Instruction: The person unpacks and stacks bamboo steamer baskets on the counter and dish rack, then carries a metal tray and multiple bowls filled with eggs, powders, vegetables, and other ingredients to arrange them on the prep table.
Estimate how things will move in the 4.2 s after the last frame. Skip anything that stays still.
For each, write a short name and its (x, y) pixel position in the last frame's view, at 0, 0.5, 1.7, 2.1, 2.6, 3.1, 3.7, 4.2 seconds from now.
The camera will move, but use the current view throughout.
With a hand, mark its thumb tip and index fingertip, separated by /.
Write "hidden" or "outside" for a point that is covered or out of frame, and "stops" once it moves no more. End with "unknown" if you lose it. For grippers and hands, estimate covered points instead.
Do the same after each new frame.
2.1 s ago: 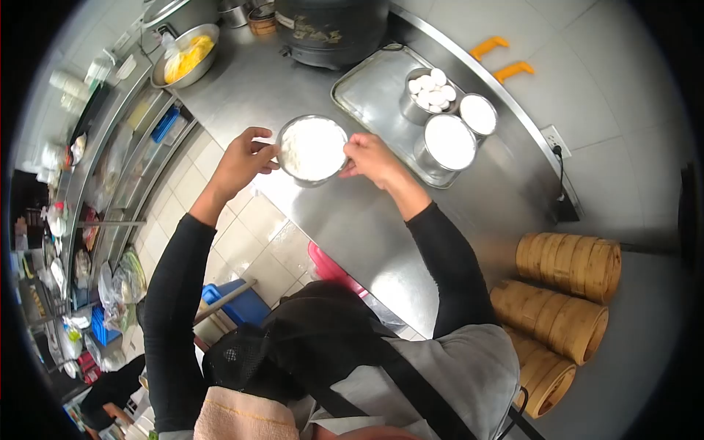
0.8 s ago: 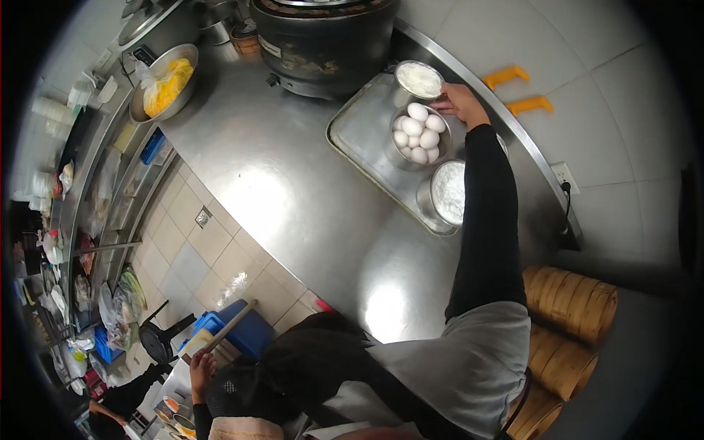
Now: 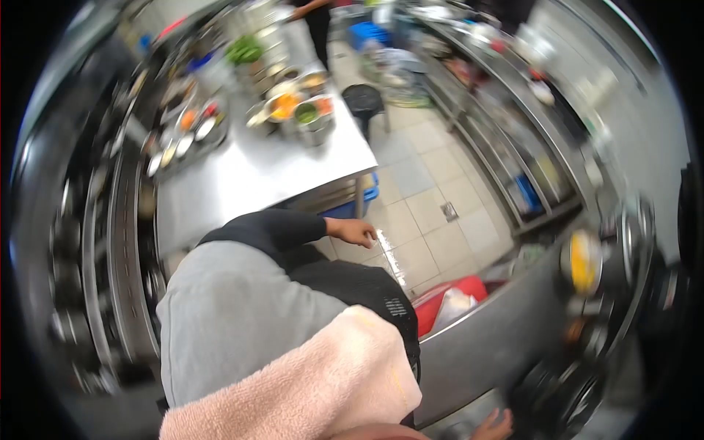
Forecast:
steel bowl of mushrooms and carrot: (189, 117) (189, 117) (195, 117) (172, 142) (186, 178) stops
steel pot of brown meat slices: hidden hidden hidden (192, 121) (188, 105) (236, 157) (247, 166) (250, 167)
left hand: (368, 246)/(372, 240) (253, 183)/(255, 181) (179, 120)/(180, 119) (157, 146)/(158, 146) (149, 168)/(151, 169) (140, 139)/(142, 141) (145, 153)/(145, 154) (153, 140)/(148, 137)
right hand: (498, 410)/(509, 413) (361, 284)/(368, 274) (201, 108)/(205, 112) (199, 115)/(207, 117) (192, 98)/(199, 101) (243, 150)/(244, 156) (252, 165)/(251, 170) (254, 166)/(254, 171)

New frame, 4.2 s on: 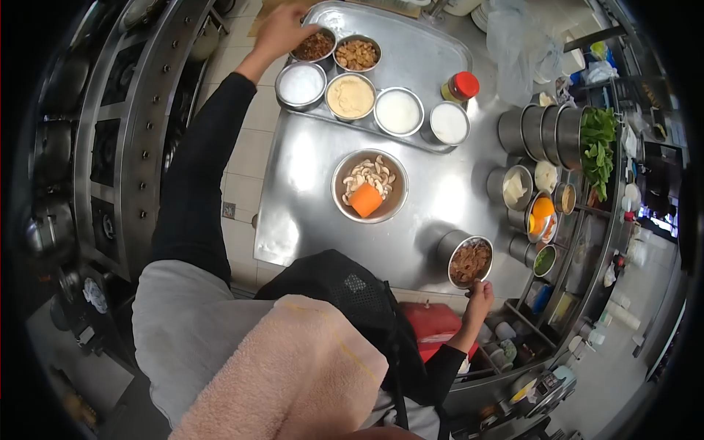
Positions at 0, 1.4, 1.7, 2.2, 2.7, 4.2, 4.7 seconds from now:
steel pot of brown meat slices: (469, 261) (474, 269) (473, 270) (489, 329) outside hidden hidden
small metal spoon: hidden (444, 61) hidden hidden hidden hidden (370, 54)
left hand: (317, 29)/(304, 9) (433, 54)/(435, 45) (391, 92)/(388, 85) (490, 226)/(525, 218) outside (463, 346)/(474, 338) (393, 227)/(387, 217)
right hand: (478, 280)/(475, 287) (476, 281)/(472, 287) (477, 279)/(472, 288) (474, 312)/(467, 314) outside outside (473, 332)/(476, 327)

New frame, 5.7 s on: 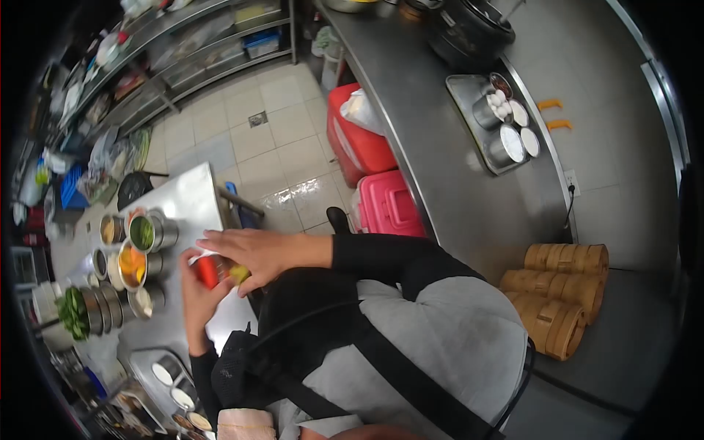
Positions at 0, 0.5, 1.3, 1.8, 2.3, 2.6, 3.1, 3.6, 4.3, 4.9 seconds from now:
jar with red lid: (218, 271) (456, 76) hidden hidden (477, 86) stops
clear plastic bag: (97, 346) (97, 346) (97, 346) (97, 346) (85, 384) (158, 337) (305, 288) hidden hidden hidden
left hand: (222, 286)/(194, 253) (253, 239)/(242, 234) (161, 382)/(159, 378) (104, 353)/(116, 357) (107, 403)/(103, 397) (157, 374)/(135, 371) (302, 293)/(295, 281) (327, 295)/(319, 285) (285, 309)/(290, 303) (246, 415)/(246, 410)
right hand: (244, 285)/(209, 237) (448, 75)/(458, 67) (268, 173)/(265, 168) (213, 317)/(210, 312) (213, 316)/(209, 307) (196, 330)/(179, 305) (328, 300)/(322, 288) (390, 254)/(397, 261) (353, 272)/(352, 269) (222, 318)/(221, 314)

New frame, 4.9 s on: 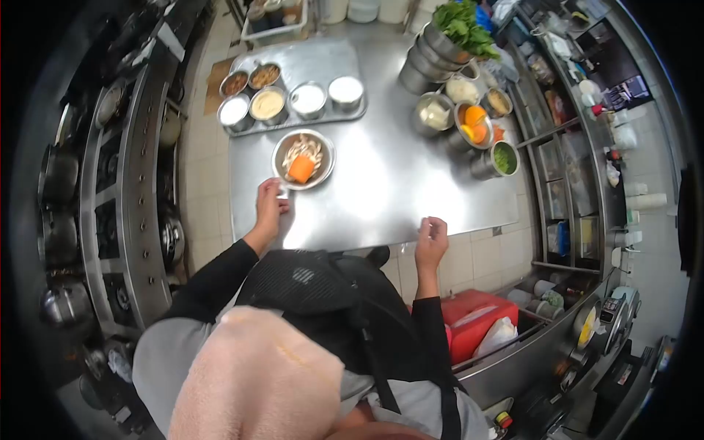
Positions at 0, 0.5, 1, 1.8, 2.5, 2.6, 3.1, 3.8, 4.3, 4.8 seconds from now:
steel bowl of mushrooms and carrot: (303, 158) (323, 175) (328, 184) stops
steel pot of dark leafy greens: (460, 31) (460, 31) (455, 19) (535, 31) (495, 163) (480, 178) (455, 187) stops
stack of steel pots with chopped lettuce: (426, 66) (426, 66) (426, 66) (412, 52) (392, 128) (392, 137) (397, 142) stops
steel cup of white vegetable slices: (462, 90) (462, 90) (462, 90) (462, 90) (462, 90) (462, 90) (462, 90) (462, 90) (447, 91) (423, 72)
left hand: (279, 183)/(280, 181) (300, 184)/(293, 176) (381, 96)/(374, 91) (403, 58)/(400, 56) (373, 132)/(368, 127) (376, 136)/(368, 130) (355, 93)/(349, 83) (251, 229)/(243, 222) (269, 190)/(250, 182) (265, 180)/(242, 172)
right hand: (426, 221)/(428, 221) (504, 54)/(498, 59) (478, 21)/(474, 30) (548, 47)/(542, 43) (519, 152)/(517, 157) (504, 170)/(506, 175) (490, 164)/(494, 168) (453, 71)/(459, 70) (436, 94)/(448, 67) (420, 79)/(429, 51)

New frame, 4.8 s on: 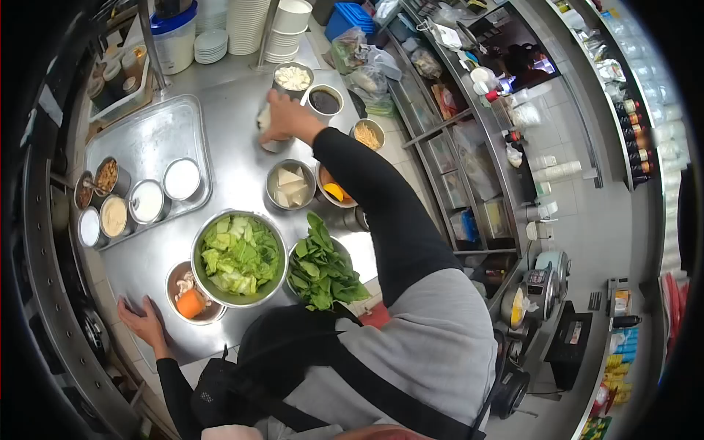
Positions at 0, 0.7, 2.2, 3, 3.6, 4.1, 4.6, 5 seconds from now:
steel cup of white vegetable slices: (272, 124) (176, 104) hidden (178, 104) stops
steel bowl of orange, lemon and carrot: (334, 187) (334, 187) (220, 233) (143, 330) (147, 313) stops
steel cup of white granules: hidden hidden (363, 236) (324, 160) (154, 92) (86, 142) (90, 149) (90, 149)
left hand: (142, 299)/(120, 298) (142, 298)/(121, 297) (168, 272)/(196, 245) (136, 347)/(140, 340) (120, 338)/(123, 335) (121, 333)/(120, 333) (122, 337)/(118, 336) (134, 363)/(122, 368)
right hand: (264, 141)/(275, 98) (174, 109)/(188, 67) (241, 166)/(245, 163) (338, 183)/(316, 135) (168, 97)/(146, 58) (84, 164)/(88, 125) (259, 108)/(260, 83) (397, 176)/(398, 175)

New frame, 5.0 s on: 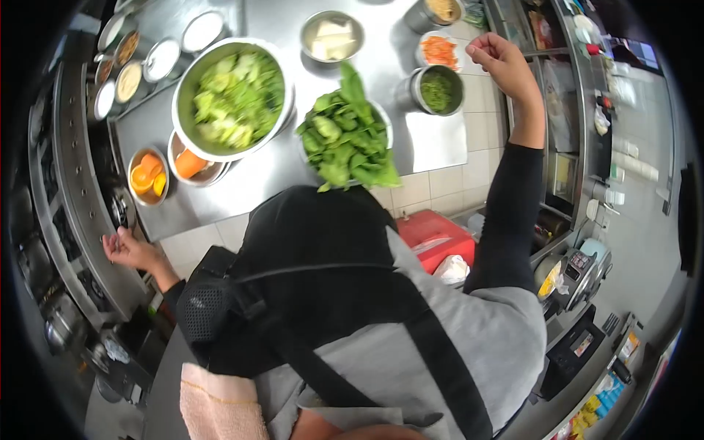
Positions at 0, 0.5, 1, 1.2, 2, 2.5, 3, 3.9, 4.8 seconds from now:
steel cup of chopped green herbs: (439, 90) (428, 88) (423, 49) (178, 21) hidden outside (143, 10) stops
steel cup of pale green vegetable pieces: (409, 93) (409, 93) (409, 93) (407, 88) (171, 20) (159, 28) stops
steel cup of shredded ginger: (440, 10) (440, 10) (440, 10) (440, 10) (440, 10) (440, 10) (440, 10) outside outside
left hand: (118, 229)/(106, 236) (104, 162)/(99, 126) (393, 29)/(410, 10) (138, 35)/outside unknown
right hand: (471, 48)/(473, 50) (447, 80)/(456, 84) (466, 55)/(462, 75) (421, 91)/(422, 93) (178, 6)/(183, 2) outside (500, 104)/(499, 103) outside outside

